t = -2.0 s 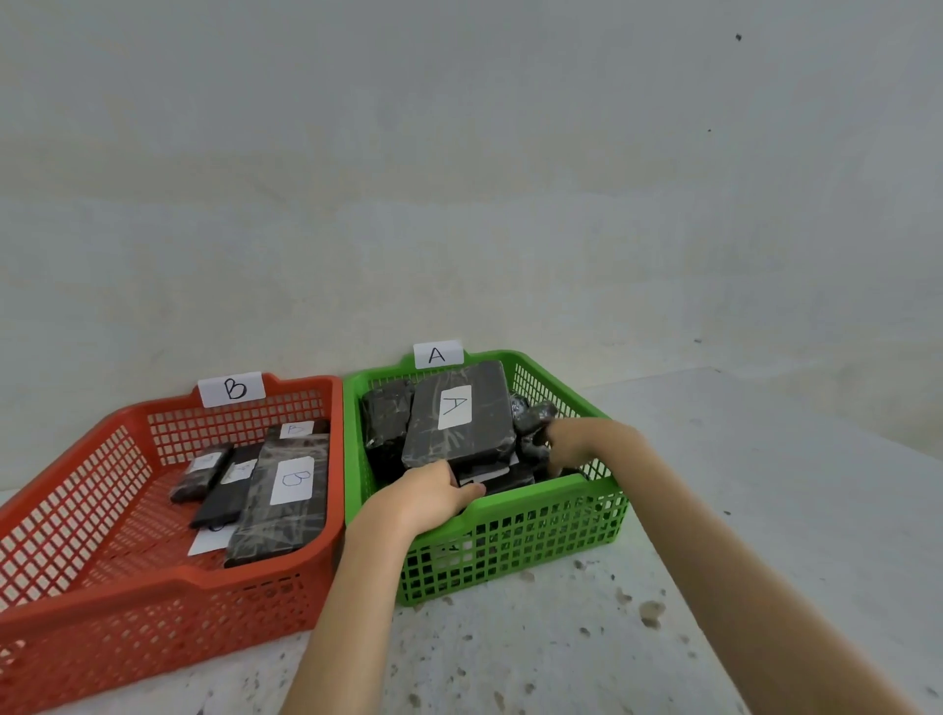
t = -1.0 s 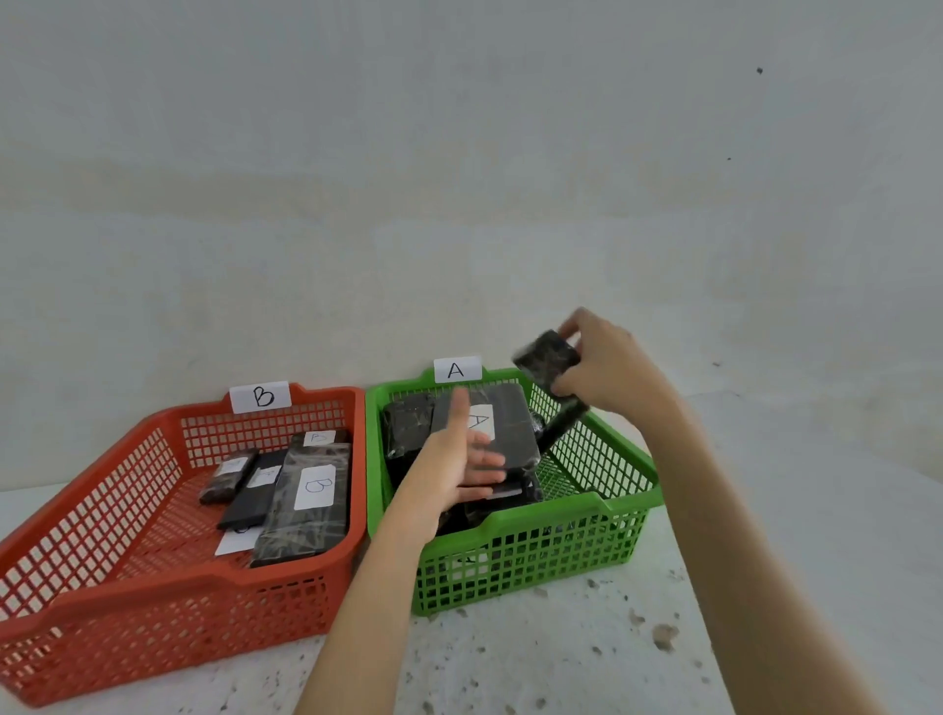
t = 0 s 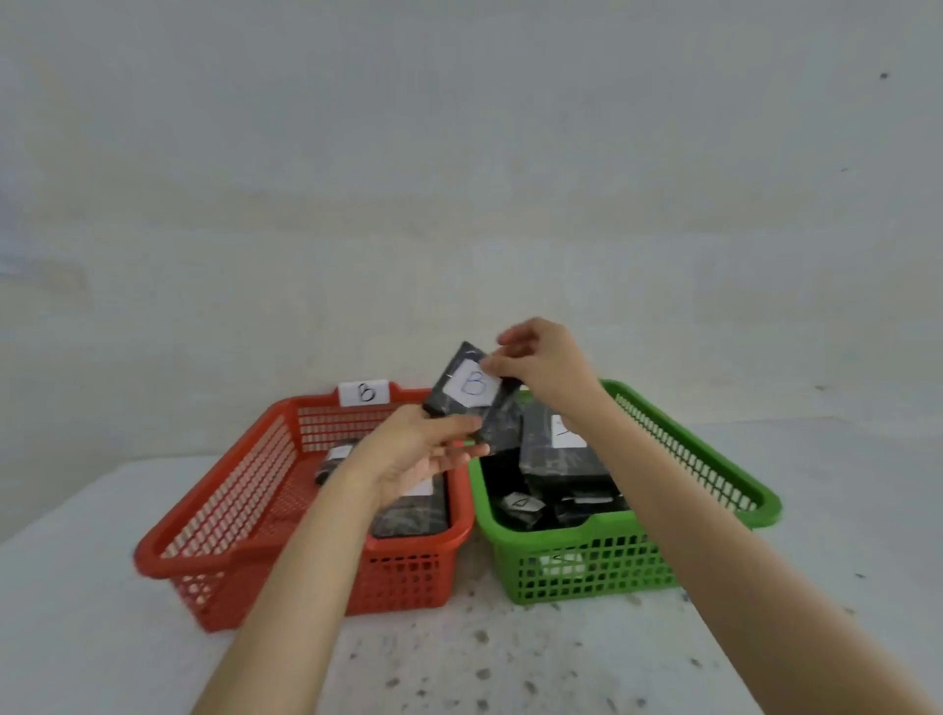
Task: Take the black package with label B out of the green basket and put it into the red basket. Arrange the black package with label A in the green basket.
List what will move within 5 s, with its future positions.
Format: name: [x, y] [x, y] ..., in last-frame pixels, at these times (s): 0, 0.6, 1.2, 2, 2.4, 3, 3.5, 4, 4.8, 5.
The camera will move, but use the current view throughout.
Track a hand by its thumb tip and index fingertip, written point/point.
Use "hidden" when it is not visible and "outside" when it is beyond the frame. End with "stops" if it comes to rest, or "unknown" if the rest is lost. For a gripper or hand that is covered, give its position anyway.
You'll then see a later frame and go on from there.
small flat black package labeled B: [471, 389] [299, 498] [307, 496] stops
small narrow black package labeled A: hidden hidden hidden hidden hidden [690, 469] [622, 435] [609, 430] [559, 427] [567, 430]
long narrow black package labeled A: [672, 491] [672, 491] [672, 491] hidden hidden hidden hidden hidden [672, 431] [644, 409]
left hand: [480, 418]/[487, 413] [294, 511]/[287, 510] [320, 488]/[282, 488] [603, 453]/[595, 475] [598, 445]/[601, 475] [591, 434]/[595, 462] [616, 417]/[621, 423] [603, 428]/[589, 413] [564, 425]/[550, 423] [573, 428]/[562, 427]
right hand: [480, 364]/[494, 343] [374, 409]/[376, 427] [364, 393]/[369, 409] [644, 491]/[655, 486] [677, 493]/[674, 502] [662, 478]/[676, 466] [640, 444]/[604, 419] [623, 392]/[612, 394] [664, 425]/[665, 440] [668, 420]/[647, 418]

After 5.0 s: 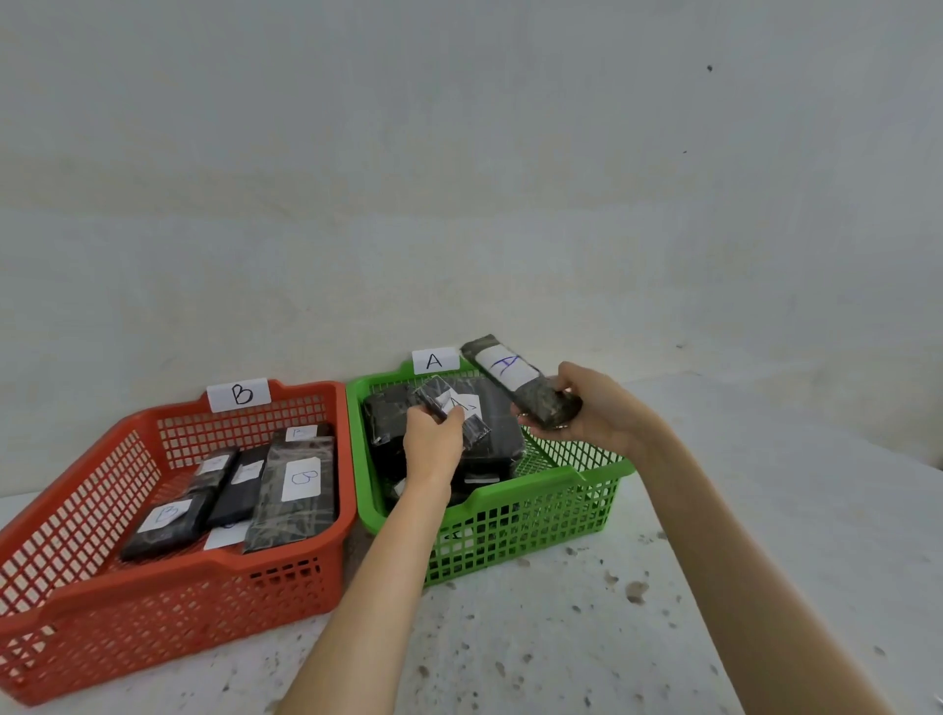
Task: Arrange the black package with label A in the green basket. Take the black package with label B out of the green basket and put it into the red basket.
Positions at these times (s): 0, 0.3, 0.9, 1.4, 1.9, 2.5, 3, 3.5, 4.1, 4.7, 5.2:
large flat black package labeled A: [485, 420] [485, 420] [485, 420] [514, 422] [518, 434] [532, 437] stops
long narrow black package labeled A: [519, 380] [489, 399] [442, 406] [423, 424] [434, 444] [440, 444] [420, 449] [450, 464] [462, 475] stops
crinkled black package labeled B: hidden hidden hidden hidden hidden hidden [469, 423] [477, 416] [481, 370] [486, 330] [446, 340]
thick black package with big A label: [474, 465] [474, 465] [474, 465] [474, 465] [474, 465] [490, 461] [502, 458] [506, 456] hidden hidden hidden
left hand: [458, 408]/[448, 408] [470, 384]/[464, 398] [466, 385]/[433, 393] [449, 406]/[420, 423] [458, 427]/[442, 432] [464, 422]/[456, 426] [433, 425]/[411, 443] [445, 455]/[423, 459] [411, 401]/[392, 387] [411, 366]/[387, 368] [450, 369]/[446, 371]
right hand: [542, 389]/[524, 389] [507, 410]/[496, 409] [489, 391]/[478, 407] [520, 427]/[542, 435] [538, 448]/[557, 406] [474, 442]/[451, 430] [494, 460]/[491, 421] [485, 427]/[455, 407] [456, 406]/[464, 394] [506, 305]/[501, 314] [442, 300]/[441, 327]

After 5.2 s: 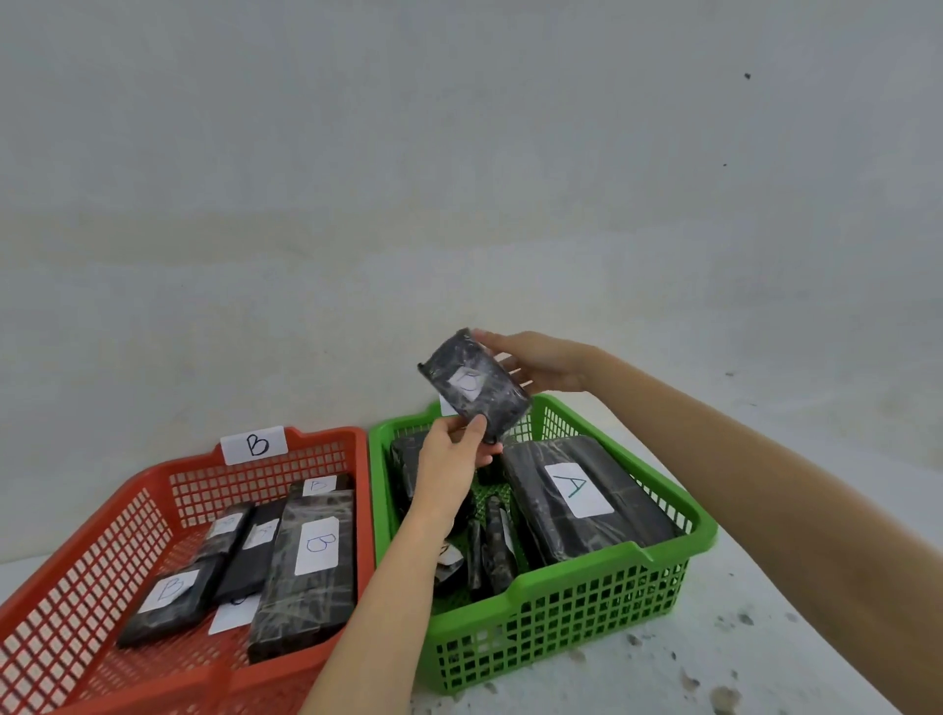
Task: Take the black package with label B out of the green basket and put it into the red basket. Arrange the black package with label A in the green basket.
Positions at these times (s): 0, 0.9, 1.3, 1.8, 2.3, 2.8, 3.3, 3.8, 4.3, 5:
small flat black package labeled B: [169, 601] [169, 601] [169, 601] [169, 601] [160, 601] [172, 594] [195, 583] [177, 595] stops
crinkled black package labeled B: [474, 385] [173, 501] [133, 622] [166, 638] [212, 618] [207, 626] stops
bulky crinkled black package labeled A: [408, 460] [408, 460] [408, 460] [408, 460] [408, 460] [408, 460] [408, 460] [408, 460] [411, 467] [477, 423]
left hand: [480, 416]/[475, 417] [144, 532]/[149, 540] [87, 670]/[72, 712] [95, 702]/[99, 714] [154, 683]/[156, 689] [126, 626]/[134, 591] [145, 609]/[171, 583] [154, 557]/[192, 532] [381, 504]/[399, 488] [449, 526]/[412, 516]
right hand: [468, 339]/[468, 368] [187, 449]/[206, 436] [118, 582]/[143, 572] [164, 614]/[186, 587] [215, 595]/[242, 560] [242, 549]/[256, 542] [215, 533]/[206, 541] [267, 472]/[238, 488] [411, 532]/[414, 461] [469, 388]/[488, 396]

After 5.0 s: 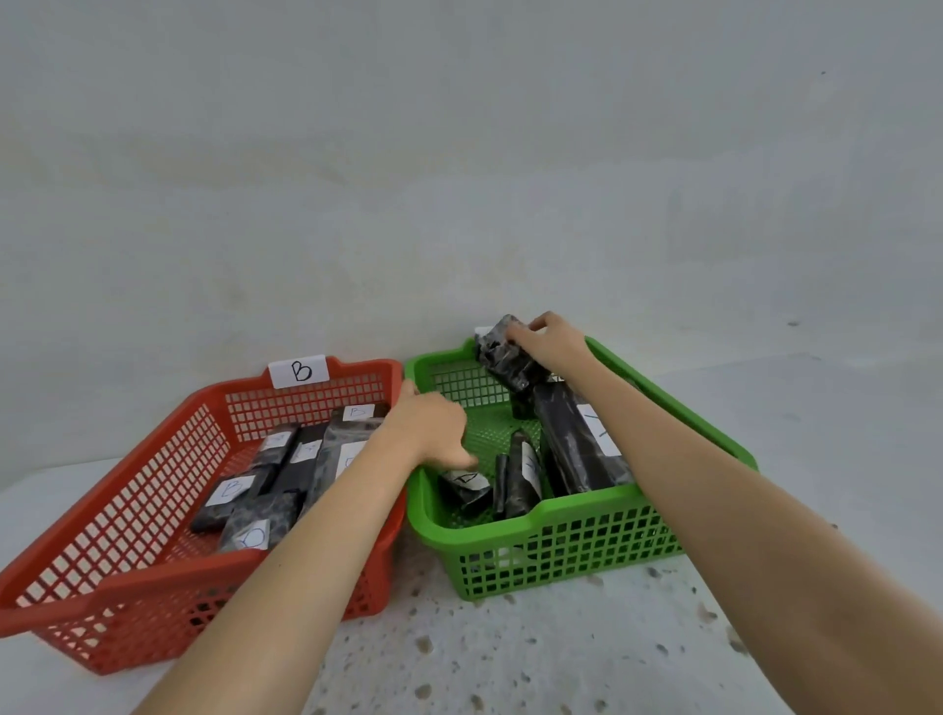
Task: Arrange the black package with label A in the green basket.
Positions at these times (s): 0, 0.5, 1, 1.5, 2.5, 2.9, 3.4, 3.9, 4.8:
small narrow black package labeled A: hidden hidden hidden hidden [493, 439] [498, 385] [487, 418] [517, 500] [517, 500]
long narrow black package labeled A: [522, 473] [522, 473] [550, 475] [538, 464] stops
bulky crinkled black package labeled A: [510, 358] [473, 398] [474, 398] [474, 398] [474, 398] [479, 398] [484, 397] [489, 397] [487, 415]
small black package labeled A: [466, 488] [463, 487] [489, 504] [481, 500] stops
left hand: [478, 455]/[443, 444] [467, 490]/[464, 442] [460, 484]/[489, 433] [459, 491]/[459, 458] [438, 370]/[459, 372] [494, 396]/[491, 373] [491, 421]/[473, 396] [489, 416]/[483, 376] [486, 346]/[453, 338]
right hand: [504, 324]/[523, 334] [465, 383]/[469, 375] [524, 480]/[525, 461] [512, 390]/[506, 395] [487, 437]/[481, 403] [492, 370]/[492, 377] [487, 383]/[478, 370] [530, 387]/[536, 369] [504, 351]/[505, 321]

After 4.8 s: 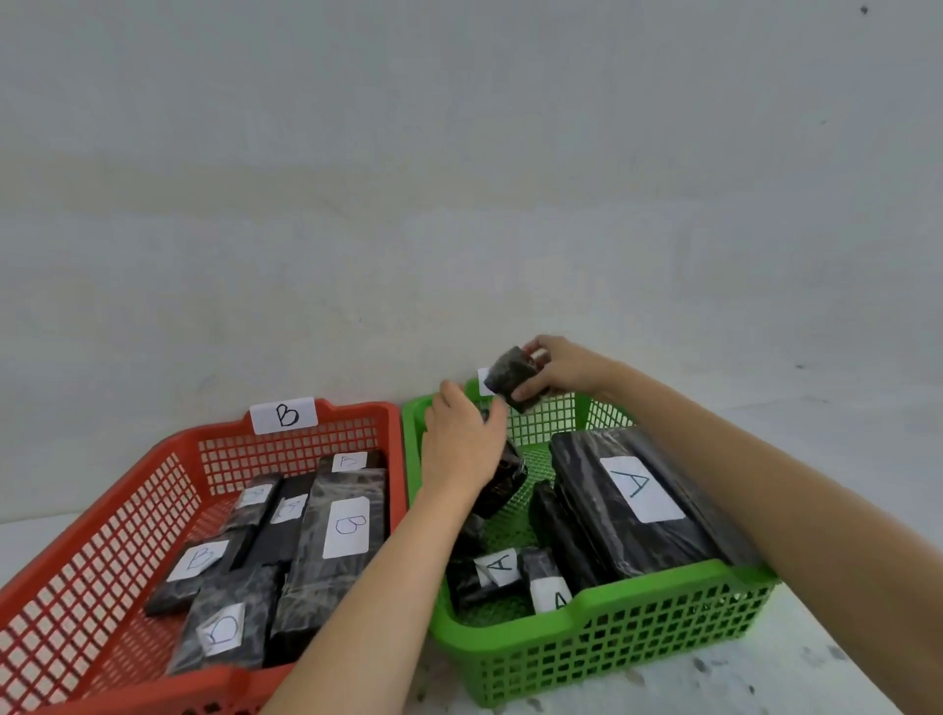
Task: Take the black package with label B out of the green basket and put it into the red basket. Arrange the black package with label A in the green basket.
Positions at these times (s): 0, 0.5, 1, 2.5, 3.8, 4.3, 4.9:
bulky crinkled black package labeled A: [501, 472] [492, 474] [492, 474] [492, 474] [510, 434] [507, 454] [504, 472]
small olive-black package labeled B: [514, 377] [471, 384] [231, 440] [154, 615] [141, 628] stops
left hand: [496, 393]/[459, 382] [463, 393]/[451, 371] [247, 444]/[217, 432] [97, 598]/[116, 568] [497, 419]/[463, 387] [493, 429]/[459, 440] [501, 498]/[448, 412]
right hand: [513, 397]/[514, 363] [498, 375]/[468, 359] [239, 447]/[240, 394] [205, 528]/[206, 520] [565, 490]/[608, 444] [567, 491]/[610, 445] [569, 559]/[618, 436]

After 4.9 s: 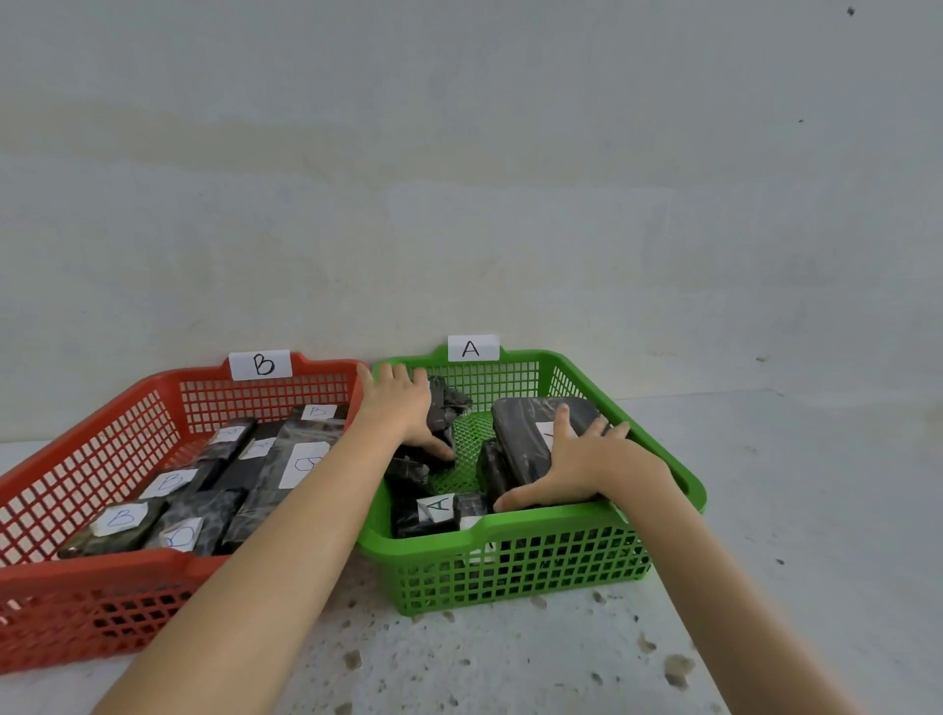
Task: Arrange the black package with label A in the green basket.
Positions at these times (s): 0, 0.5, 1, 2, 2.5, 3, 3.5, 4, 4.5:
large flat black package labeled A: [551, 438] [552, 405] [576, 324] [581, 322] [596, 283] [536, 415] [521, 427] [526, 437] [526, 437]
long narrow black package labeled A: [495, 470] [495, 470] [495, 470] [492, 475] [459, 403] [409, 371] [419, 378] [453, 375] [426, 390]
bulky crinkled black package labeled A: [439, 417] [413, 424] stops
thick black package with big A label: hidden [555, 481] [555, 481] [555, 462] [479, 340] [391, 312] [413, 316] [507, 338] [537, 396]
left hand: [452, 451]/[413, 371] [509, 373]/[486, 364] [499, 383]/[497, 395] [520, 462]/[522, 426] [449, 340]/[436, 323] [374, 324]/[354, 320] [390, 324]/[377, 319] [425, 336]/[420, 335] [413, 338]/[422, 351]
right hand: [497, 502]/[562, 402] [533, 382]/[599, 389] [601, 341]/[591, 365] [599, 347]/[603, 358] [625, 331]/[620, 339] [573, 399]/[598, 394] [535, 459]/[536, 429] [542, 332]/[532, 350] [557, 390]/[549, 390]

